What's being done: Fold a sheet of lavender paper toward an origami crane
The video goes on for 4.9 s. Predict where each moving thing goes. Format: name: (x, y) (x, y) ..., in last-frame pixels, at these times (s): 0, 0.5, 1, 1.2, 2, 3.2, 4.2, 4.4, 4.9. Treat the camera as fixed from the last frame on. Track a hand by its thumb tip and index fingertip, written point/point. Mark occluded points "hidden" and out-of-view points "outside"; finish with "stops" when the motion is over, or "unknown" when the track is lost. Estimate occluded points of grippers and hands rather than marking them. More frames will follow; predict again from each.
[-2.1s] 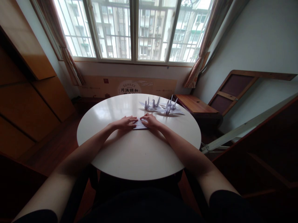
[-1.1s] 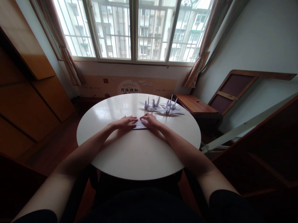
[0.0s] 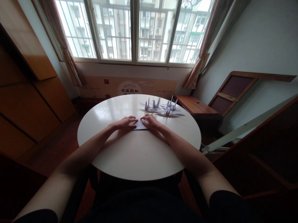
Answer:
left hand: (137, 127)/(138, 120) (136, 129)/(137, 120) (138, 130)/(140, 123) (137, 126)/(138, 124) (135, 126)/(136, 123) (135, 124)/(135, 124) (134, 124)/(132, 125) (134, 124)/(134, 125) (137, 126)/(135, 124)

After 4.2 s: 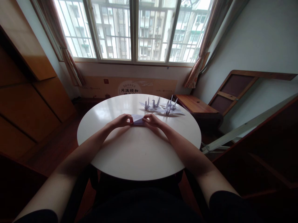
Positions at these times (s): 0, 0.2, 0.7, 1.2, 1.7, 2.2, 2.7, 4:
right hand: (143, 120)/(142, 121) (144, 119)/(144, 120) (140, 124)/(138, 123) (140, 126)/(143, 126) (139, 124)/(139, 125) (139, 127)/(138, 128) (138, 125)/(137, 125) (140, 123)/(139, 123)

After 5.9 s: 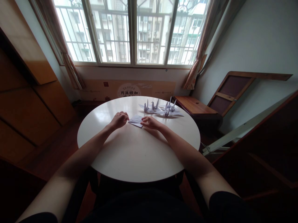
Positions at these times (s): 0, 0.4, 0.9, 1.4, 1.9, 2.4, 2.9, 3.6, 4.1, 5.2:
left hand: (126, 118)/(129, 122) (137, 128)/(140, 122) (135, 126)/(137, 125) unknown

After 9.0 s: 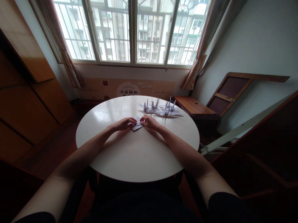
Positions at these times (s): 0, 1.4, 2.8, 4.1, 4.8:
right hand: (142, 123)/(140, 123) (148, 121)/(143, 123) (145, 121)/(144, 123) (140, 126)/(137, 123) (140, 126)/(136, 123)

